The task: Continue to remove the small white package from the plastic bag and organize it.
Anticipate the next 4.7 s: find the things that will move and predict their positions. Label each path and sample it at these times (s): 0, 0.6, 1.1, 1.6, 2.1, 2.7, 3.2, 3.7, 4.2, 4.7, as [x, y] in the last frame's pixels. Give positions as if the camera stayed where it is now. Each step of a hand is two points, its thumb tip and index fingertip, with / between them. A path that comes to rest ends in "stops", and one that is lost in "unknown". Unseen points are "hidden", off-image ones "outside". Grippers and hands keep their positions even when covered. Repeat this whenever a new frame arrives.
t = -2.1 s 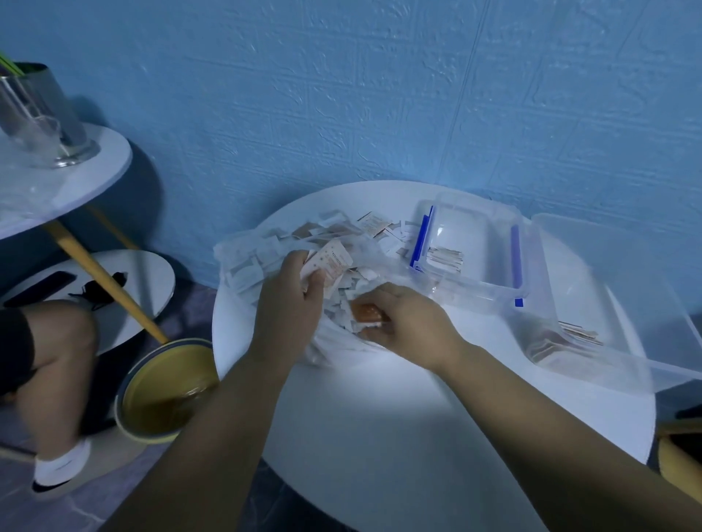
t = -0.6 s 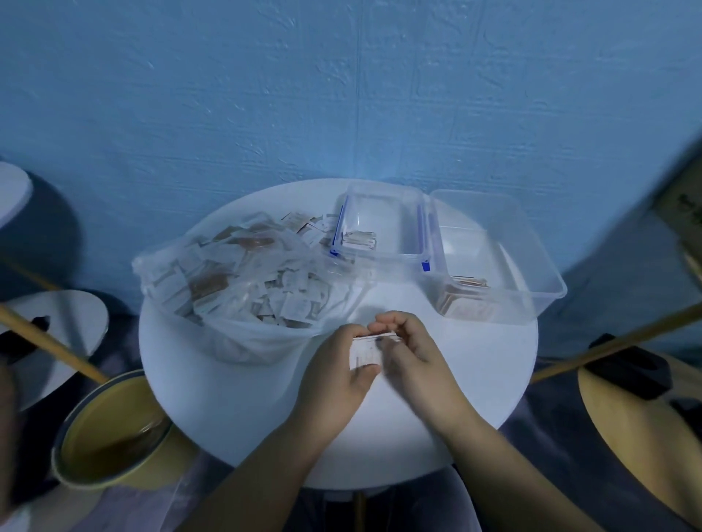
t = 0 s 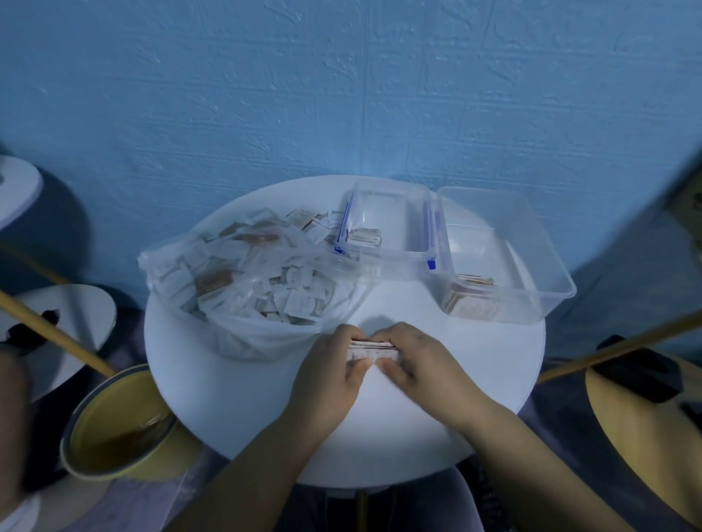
clear plastic bag of packets: [254, 285] [254, 285] [254, 285] [254, 285] [254, 285] [245, 274] stops
stack of brown-and-white packets: [372, 351] [486, 241] [467, 269] [470, 274] hidden hidden hidden hidden hidden hidden
stack of small white packets: hidden hidden hidden hidden hidden hidden [307, 307] [325, 297] [350, 295] [340, 306]
left hand: [366, 353]/[364, 334] [471, 288]/[453, 249] [481, 291]/[458, 255] [479, 290]/[454, 251] [345, 288]/[343, 289] [289, 325]/[294, 330] [276, 331]/[282, 314] [279, 310]/[289, 294] [284, 312]/[284, 304] [311, 313]/[303, 278]
right hand: [375, 356]/[363, 339] [495, 246]/[494, 238] [468, 271]/[464, 266] [466, 269]/[459, 271] [385, 252]/[380, 255] [305, 318]/[304, 299] [309, 324]/[301, 278] [319, 303]/[321, 290] [346, 303]/[347, 289] [335, 311]/[334, 296]

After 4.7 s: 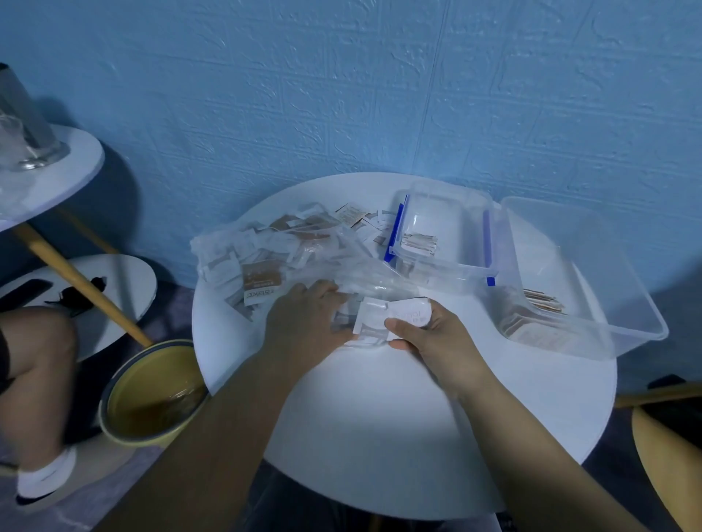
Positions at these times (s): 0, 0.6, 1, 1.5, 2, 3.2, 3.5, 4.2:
stack of small white packets: [393, 316] [392, 313] [353, 322] [306, 308] [329, 306] [443, 368] [428, 346] [441, 361]
left hand: [359, 319]/[353, 280] [336, 284]/[350, 293] [350, 318]/[353, 304] [303, 306]/[295, 295] [325, 309]/[325, 297] [448, 379]/[461, 349] [426, 353]/[429, 331] [420, 362]/[440, 346]
right hand: [387, 321]/[387, 305] [388, 316]/[390, 300] [348, 332]/[352, 298] [340, 313]/[340, 276] [413, 283]/[399, 291] [469, 341]/[453, 344] [462, 349]/[460, 348] [461, 366]/[465, 354]

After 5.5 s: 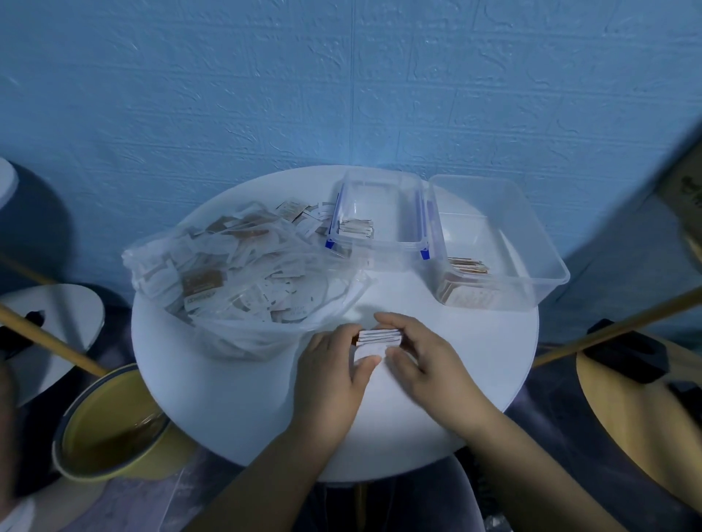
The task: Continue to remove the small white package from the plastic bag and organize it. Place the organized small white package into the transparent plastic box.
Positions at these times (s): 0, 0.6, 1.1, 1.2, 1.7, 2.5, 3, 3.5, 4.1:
stack of small white packets: [377, 342] [381, 338] [373, 194] [368, 198] [355, 215] [354, 210] hidden hidden hidden
left hand: [378, 350]/[362, 335] [383, 346]/[369, 342] [372, 247]/[345, 212] [371, 252]/[344, 213] [367, 246]/[341, 213] [294, 225]/[297, 216] [259, 344]/[255, 336] [261, 312]/[254, 285] [286, 295]/[288, 269]
right hand: [388, 346]/[373, 316] [382, 342]/[368, 328] [382, 195]/[379, 183] [378, 198]/[374, 188] [356, 219]/[355, 213] [332, 182]/[325, 182] [270, 311]/[255, 289] [302, 308]/[288, 287] [315, 318]/[311, 278]

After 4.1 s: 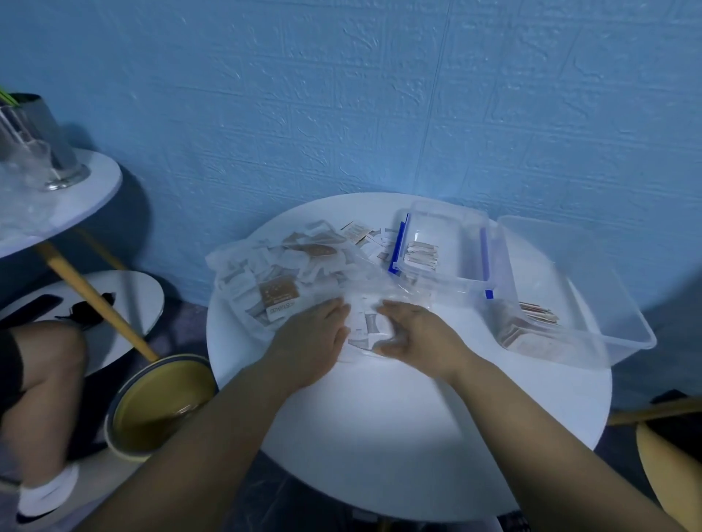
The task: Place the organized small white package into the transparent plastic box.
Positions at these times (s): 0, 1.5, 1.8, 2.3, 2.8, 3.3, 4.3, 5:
stack of small white packets: hidden [301, 312] [312, 305] [343, 298] [344, 310] [359, 320] [449, 355] [441, 349]
left hand: [351, 317]/[354, 291] [292, 314]/[285, 305] [305, 305]/[300, 299] [335, 300]/[334, 295] [334, 313]/[335, 305] [345, 320]/[337, 303] [445, 357]/[454, 343] [432, 359]/[417, 318]
right hand: [373, 343]/[372, 303] [320, 336]/[348, 331] [367, 315]/[378, 302] [397, 307]/[395, 293] [377, 319]/[382, 294] [384, 313]/[393, 313] [462, 348]/[469, 343] [449, 362]/[439, 335]

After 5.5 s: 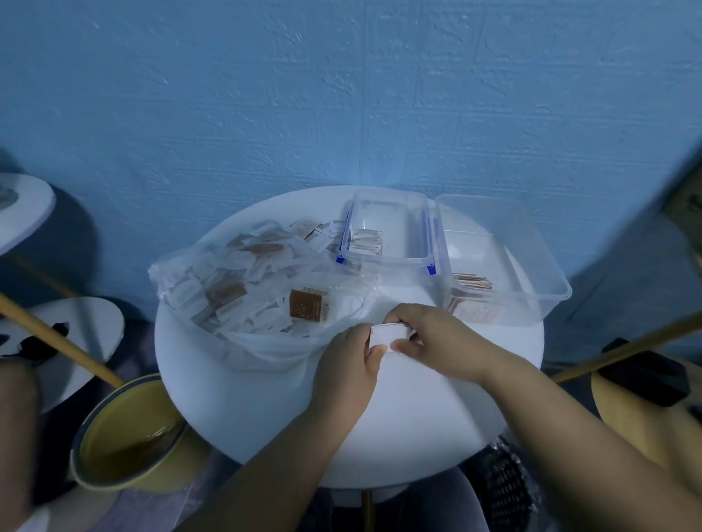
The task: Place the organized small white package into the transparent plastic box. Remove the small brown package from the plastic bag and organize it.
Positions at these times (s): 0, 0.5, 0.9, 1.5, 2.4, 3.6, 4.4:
clear plastic bag of packets: [259, 294] [259, 294] [259, 294] [259, 294] [259, 294] [251, 282] [246, 281]
stack of small white packets: [388, 336] [383, 203] [367, 227] [369, 234] [361, 223] hidden hidden
stack of small brown packets: [308, 305] hidden hidden hidden [311, 295] [253, 299] [230, 294]
left hand: [382, 335]/[376, 325] [376, 254]/[351, 225] [385, 268]/[365, 238] [385, 267]/[364, 239] [302, 306]/[286, 277] [245, 295]/[243, 284] [221, 291]/[220, 290]
right hand: [392, 339]/[382, 331] [391, 209]/[388, 199] [375, 225]/[370, 223] [365, 225]/[364, 228] [312, 309]/[319, 297] [304, 263]/[290, 254] [283, 321]/[266, 307]

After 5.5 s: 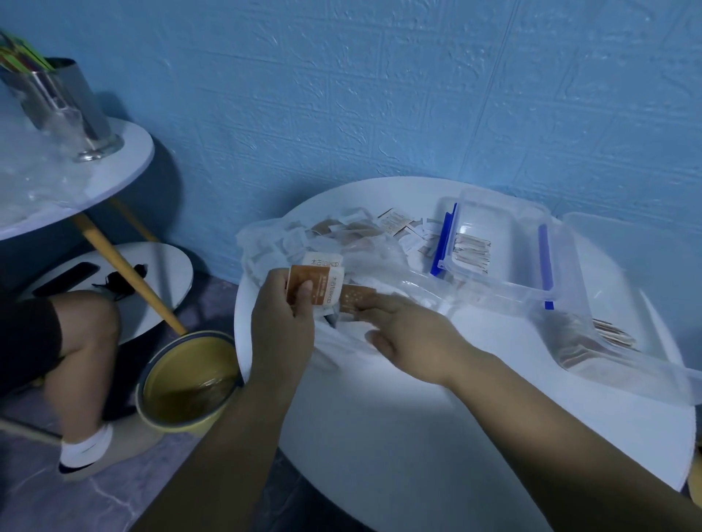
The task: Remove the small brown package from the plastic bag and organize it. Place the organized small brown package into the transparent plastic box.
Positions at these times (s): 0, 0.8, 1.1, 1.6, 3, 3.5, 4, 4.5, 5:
stack of small brown packets: [315, 284] [342, 293] [461, 348] [511, 399] [549, 381] [618, 291] [605, 313] [601, 316] [613, 317]
left hand: [306, 275]/[301, 275] [339, 285]/[325, 273] [437, 330]/[438, 331] [499, 397]/[518, 389] [535, 378]/[531, 357] [626, 350]/[603, 311] [638, 351]/[597, 306] [622, 348]/[602, 306] [362, 310]/[341, 283]
right hand: [367, 327]/[350, 308] [414, 298]/[419, 297] [502, 353]/[506, 332] [535, 381]/[549, 358] [547, 387]/[544, 371] [618, 296]/[616, 285] [595, 303]/[588, 304] [594, 309]/[575, 304] [434, 293]/[425, 256]

